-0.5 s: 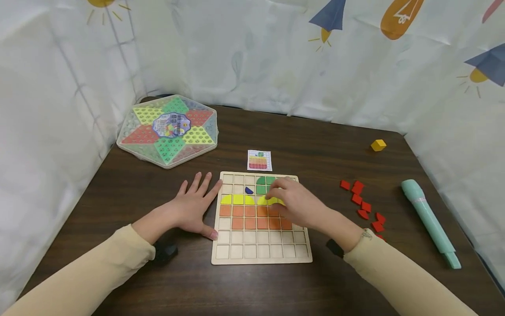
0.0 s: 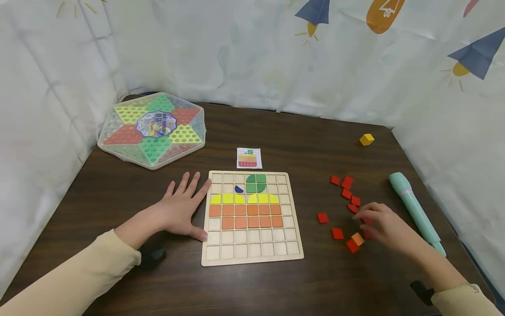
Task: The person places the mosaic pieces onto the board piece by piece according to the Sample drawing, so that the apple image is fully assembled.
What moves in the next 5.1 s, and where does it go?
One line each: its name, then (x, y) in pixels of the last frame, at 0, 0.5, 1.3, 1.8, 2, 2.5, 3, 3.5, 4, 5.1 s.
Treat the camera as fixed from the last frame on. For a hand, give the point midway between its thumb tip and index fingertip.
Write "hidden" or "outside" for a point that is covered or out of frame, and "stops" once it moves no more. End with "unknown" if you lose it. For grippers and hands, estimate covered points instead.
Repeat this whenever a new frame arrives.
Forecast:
orange square tile: (358, 239) (357, 239) (296, 209) (225, 219) (220, 221) (212, 223) stops
right hand: (351, 228) (353, 242) (292, 214) (219, 221) (214, 221) (207, 223) (208, 222) (211, 219) (287, 200) (331, 185)

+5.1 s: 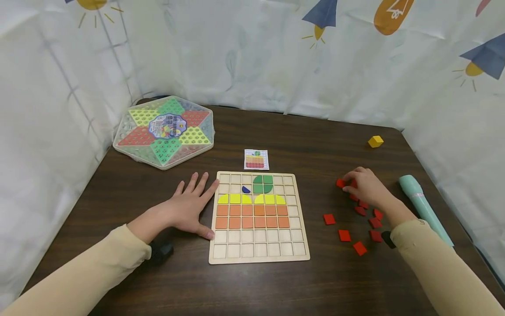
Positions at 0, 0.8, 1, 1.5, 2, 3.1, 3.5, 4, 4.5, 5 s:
red square tile: (341, 183) (324, 186) (299, 194) (246, 221) (223, 235) stops
red square tile: (329, 219) (329, 219) (329, 219) (329, 219) (329, 219) (329, 219) (329, 219) (329, 219) (327, 218) (281, 221)
right hand: (338, 187) (321, 189) (297, 198) (241, 223) (219, 238) (220, 240) (270, 223) (324, 223) (324, 223) (277, 226)

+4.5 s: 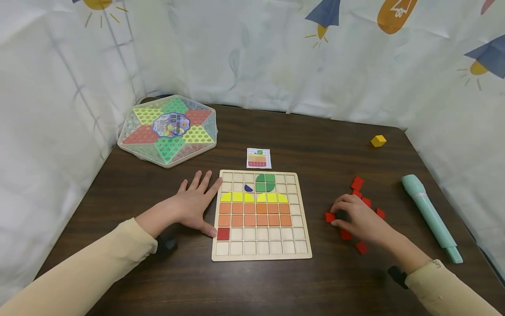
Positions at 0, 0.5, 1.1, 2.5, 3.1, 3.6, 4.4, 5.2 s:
red square tile: (330, 217) (283, 220) (240, 233) stops
red square tile: (346, 235) (346, 235) (346, 235) (346, 235) (345, 232) (341, 230) (261, 231) (250, 232)
right hand: (326, 223) (279, 224) (234, 238) (312, 229) (339, 237) (334, 236) (253, 236) (240, 238)

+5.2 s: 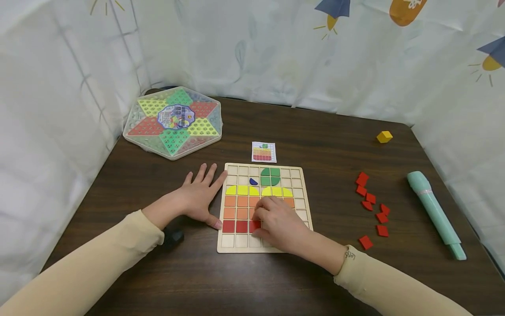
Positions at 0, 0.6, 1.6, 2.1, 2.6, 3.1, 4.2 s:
red square tile: (366, 242) (366, 242) (365, 242) (362, 238) (331, 224) (280, 226) (268, 227)
right hand: (245, 232) (251, 232) (360, 247) (359, 244) (326, 229) (275, 231) (260, 233)

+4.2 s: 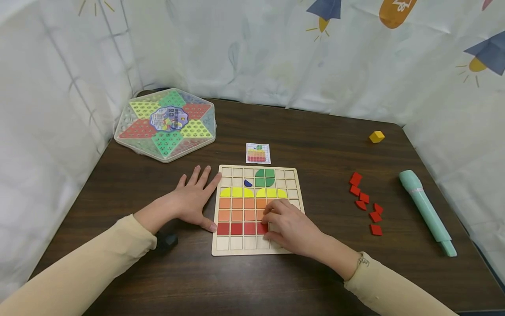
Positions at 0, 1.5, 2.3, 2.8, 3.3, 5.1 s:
red square tile: (376, 230) (374, 230) (323, 221) (277, 228) stops
right hand: (256, 235) (369, 236) (316, 226) (268, 234) (265, 233) (375, 210)

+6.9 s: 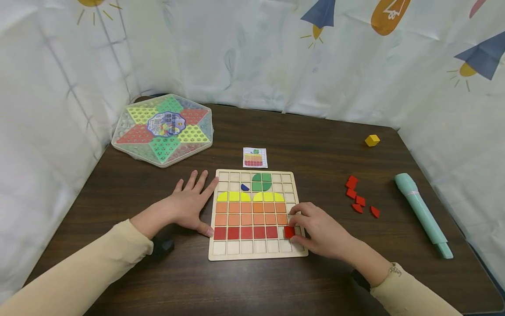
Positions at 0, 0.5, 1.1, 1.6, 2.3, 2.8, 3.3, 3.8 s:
red quarter-circle tile: (357, 208) (357, 208) (357, 208) (357, 208) (357, 208) (356, 210) (349, 212) (349, 214)
right hand: (285, 237) (278, 237) (280, 239) (326, 213) (353, 212) (352, 215) (343, 218) (345, 218)

